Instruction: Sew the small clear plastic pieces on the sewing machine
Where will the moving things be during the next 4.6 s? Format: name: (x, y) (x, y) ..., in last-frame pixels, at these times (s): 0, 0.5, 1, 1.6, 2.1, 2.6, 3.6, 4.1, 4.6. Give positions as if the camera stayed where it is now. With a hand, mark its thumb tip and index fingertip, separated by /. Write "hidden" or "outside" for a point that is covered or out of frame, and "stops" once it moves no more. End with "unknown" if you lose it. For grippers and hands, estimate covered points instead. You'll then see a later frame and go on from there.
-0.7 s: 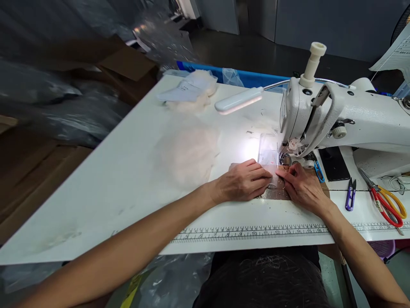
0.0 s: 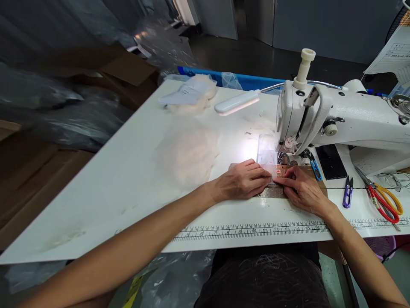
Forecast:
thin translucent pinkish piece: (268, 175) (269, 174) (269, 172) (271, 172) (274, 165) (274, 165) (273, 166) (272, 170) (273, 169)
left hand: (267, 182)/(269, 183) (270, 190)/(270, 177) (267, 180)/(268, 173) (271, 179)/(269, 168) (272, 170)/(273, 163) (273, 170)/(272, 163) (272, 170)/(272, 165) (268, 180)/(271, 180) (268, 180)/(272, 180)

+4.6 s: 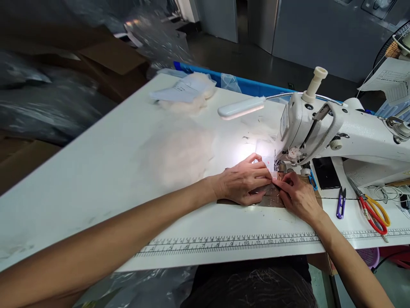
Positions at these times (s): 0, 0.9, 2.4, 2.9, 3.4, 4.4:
thin translucent pinkish piece: (270, 177) (270, 172) (270, 164) (251, 150) (230, 145) hidden
left hand: (265, 188)/(269, 188) (265, 186)/(267, 180) (268, 177)/(269, 167) (250, 151)/(250, 150) (241, 140)/(246, 137) (207, 179)/(214, 183)
right hand: (282, 188)/(272, 181) (281, 185)/(273, 174) (290, 175)/(294, 183) (290, 180)/(289, 182) (289, 184)/(283, 180) (283, 188)/(277, 178)

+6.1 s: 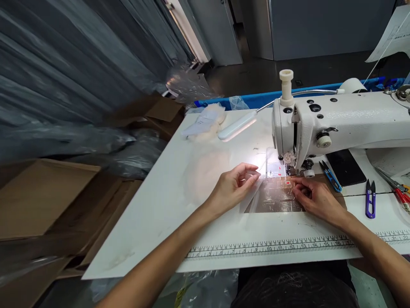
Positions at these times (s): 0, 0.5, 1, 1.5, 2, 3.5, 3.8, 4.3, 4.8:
thin translucent pinkish piece: (268, 192) (256, 197) (268, 183) (276, 180) (280, 185) stops
left hand: (260, 176)/(257, 172) (257, 181)/(261, 177) (260, 158)/(265, 158) (271, 155)/(274, 159) (283, 192)/(283, 178) (280, 189)/(279, 194) (280, 189)/(280, 194) (281, 192)/(279, 196) (280, 193)/(281, 195)
right hand: (295, 189)/(286, 181) (270, 206)/(263, 173) (285, 183)/(283, 184) (290, 180)/(294, 192) (291, 187)/(289, 185) (293, 187)/(283, 180) (292, 189)/(283, 183) (296, 187)/(284, 180) (299, 191)/(285, 187)

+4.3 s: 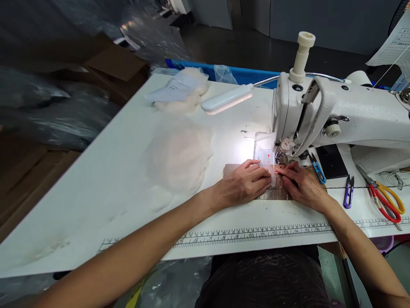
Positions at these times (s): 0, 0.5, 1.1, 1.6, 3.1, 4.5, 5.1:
thin translucent pinkish piece: (270, 176) (269, 176) (268, 175) (272, 172) (272, 168) stops
left hand: (269, 181)/(266, 184) (268, 182)/(268, 184) (267, 183)/(268, 173) (269, 180)/(272, 168) (272, 172)/(273, 165) (267, 178)/(268, 179) (268, 181)/(270, 174)
right hand: (284, 178)/(272, 169) (287, 181)/(273, 176) (283, 187)/(271, 183) (281, 185)/(273, 181) (283, 179)/(273, 173) (284, 179)/(273, 174) (283, 177)/(274, 168)

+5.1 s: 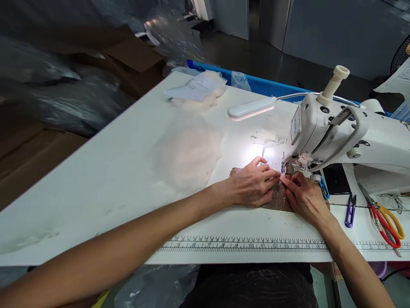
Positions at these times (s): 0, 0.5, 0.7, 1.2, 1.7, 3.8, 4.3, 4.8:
thin translucent pinkish piece: (277, 175) (277, 174) (277, 171) (276, 167) (277, 165) hidden hidden hidden
thin translucent pinkish piece: hidden hidden hidden hidden hidden (235, 187) (251, 190) (256, 195)
left hand: (274, 190)/(276, 183) (275, 186)/(276, 177) (277, 184)/(276, 175) (276, 183)/(274, 173) (275, 181)/(278, 167) (223, 195)/(222, 199) (241, 183)/(242, 174) (250, 184)/(254, 187)
right hand: (288, 188)/(280, 177) (287, 186)/(281, 175) (290, 183)/(283, 177) (295, 175)/(296, 180) (296, 179)/(297, 180) unknown

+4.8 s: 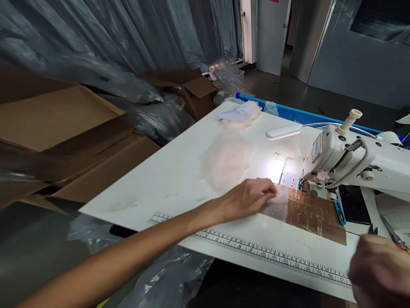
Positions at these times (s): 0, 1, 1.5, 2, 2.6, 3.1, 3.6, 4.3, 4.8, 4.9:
thin translucent pinkish piece: (275, 204) (285, 205) (287, 203) (287, 206) (279, 191) (293, 198) stops
left hand: (272, 193)/(274, 197) (288, 196)/(289, 200) (294, 194)/(291, 200) (290, 190)/(287, 193) (296, 181)/(293, 177) (291, 203)/(286, 206) (289, 203)/(286, 206) (289, 203)/(286, 205) (289, 201)/(290, 204) (289, 201)/(291, 204)
right hand: (355, 265)/(345, 273) (306, 198)/(303, 195) (305, 200)/(299, 198) (292, 203)/(293, 210) (298, 201)/(293, 196) (303, 201)/(293, 191) (303, 203)/(295, 191) (299, 199)/(293, 187) (305, 207)/(294, 197) (305, 208)/(293, 199)

